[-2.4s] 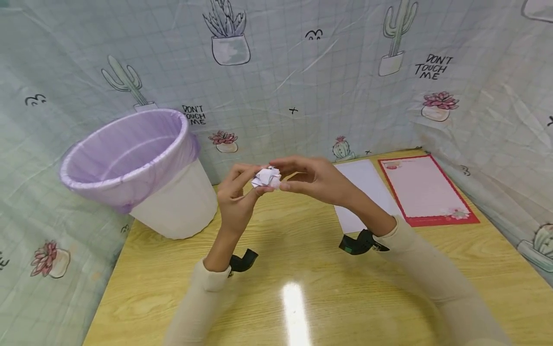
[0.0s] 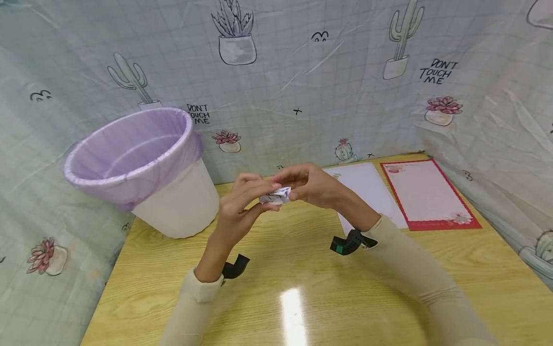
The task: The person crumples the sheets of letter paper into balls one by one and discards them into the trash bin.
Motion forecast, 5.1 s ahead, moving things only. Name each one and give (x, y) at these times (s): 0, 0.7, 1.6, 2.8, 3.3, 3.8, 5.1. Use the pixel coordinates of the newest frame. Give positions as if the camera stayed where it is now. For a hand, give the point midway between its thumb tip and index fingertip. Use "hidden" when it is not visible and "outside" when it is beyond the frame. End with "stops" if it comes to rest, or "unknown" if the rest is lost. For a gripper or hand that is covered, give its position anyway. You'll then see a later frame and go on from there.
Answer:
small crumpled paper ball: (276, 197) (281, 200) (283, 219) (282, 185) (282, 175) (292, 189) (297, 187)
left hand: (275, 199) (279, 207) (282, 222) (273, 179) (278, 175) (291, 188) (298, 194)
right hand: (279, 188) (273, 202) (277, 213) (279, 186) (279, 175) (290, 191) (295, 188)

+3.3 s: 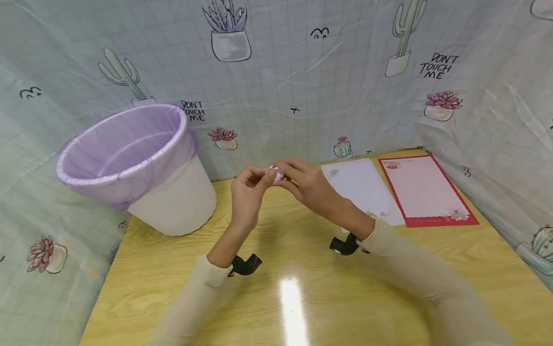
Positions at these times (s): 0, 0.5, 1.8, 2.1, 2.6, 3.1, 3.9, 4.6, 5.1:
small crumpled paper ball: (277, 174) (286, 189) (292, 187) (290, 187) (289, 179) (279, 177) (268, 169) (248, 158) (217, 146)
left hand: (273, 174) (286, 188) (293, 194) (280, 198) (186, 182) (110, 180) (66, 180) (74, 176) (77, 178)
right hand: (274, 174) (285, 191) (291, 187) (290, 185) (289, 178) (280, 174) (268, 165) (248, 154) (214, 143)

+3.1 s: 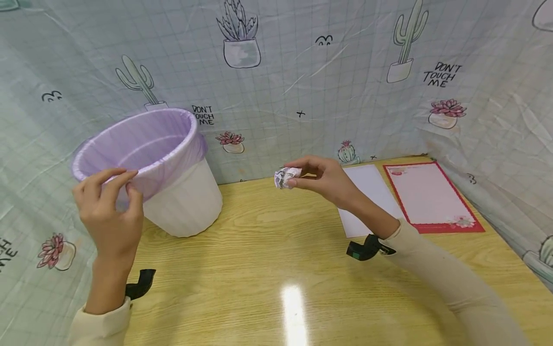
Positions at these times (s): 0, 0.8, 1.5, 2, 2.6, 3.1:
small crumpled paper ball: (286, 178) (275, 170) (256, 159) (227, 147) (201, 121) (181, 89)
left hand: (126, 177) (83, 177) (90, 174) (93, 176) stops
right hand: (287, 175) (275, 166) (256, 155) (224, 144) (194, 120) (177, 91)

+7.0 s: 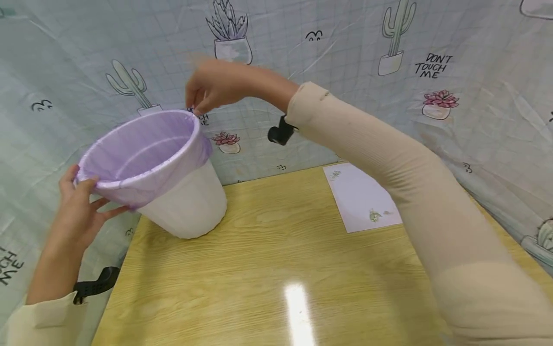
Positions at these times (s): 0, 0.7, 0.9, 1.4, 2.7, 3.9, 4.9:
white letter paper with green plant print: (361, 197) (361, 197) (361, 197) (361, 197) (362, 193) (355, 192) (347, 195)

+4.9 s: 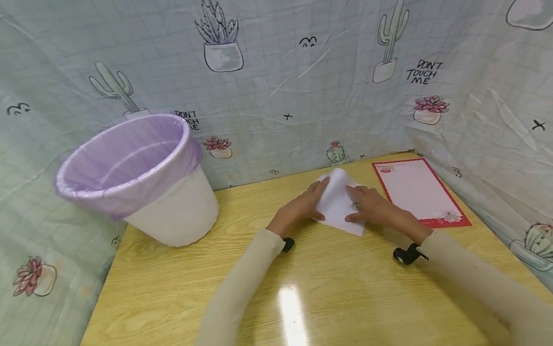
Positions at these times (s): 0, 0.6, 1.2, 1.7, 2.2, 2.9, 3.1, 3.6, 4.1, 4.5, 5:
white letter paper with green plant print: (340, 201) (338, 206) (330, 208) (330, 203) (323, 193) (314, 185) (314, 184) (318, 179) (316, 186) (311, 187) (310, 190)
left hand: (325, 197) (322, 199) (310, 204) (298, 194) (304, 195) (304, 191) (303, 191) (303, 184) (305, 179) (306, 179) (307, 183)
right hand: (346, 201) (347, 178) (348, 190) (348, 180) (343, 175) (336, 174) (333, 175) (330, 173) (323, 168) (311, 185) (308, 187)

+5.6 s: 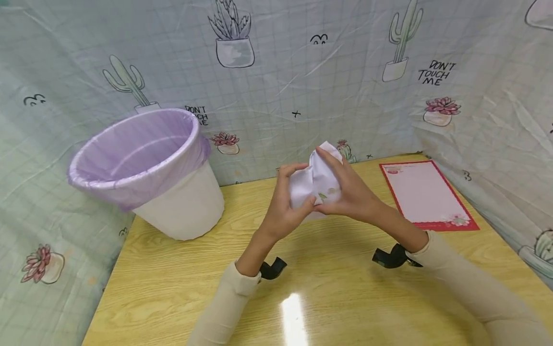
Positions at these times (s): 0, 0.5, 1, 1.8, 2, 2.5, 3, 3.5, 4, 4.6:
white letter paper with green plant print: (317, 180) (321, 178) (327, 180) (332, 185) (331, 184) (320, 174) (322, 179) (321, 179) (313, 179) (308, 173)
left hand: (311, 182) (312, 186) (320, 196) (326, 199) (325, 194) (310, 174) (315, 177) (317, 178) (312, 177) (303, 168)
right hand: (315, 180) (318, 178) (326, 175) (332, 183) (330, 182) (321, 176) (329, 184) (325, 178) (313, 177) (311, 176)

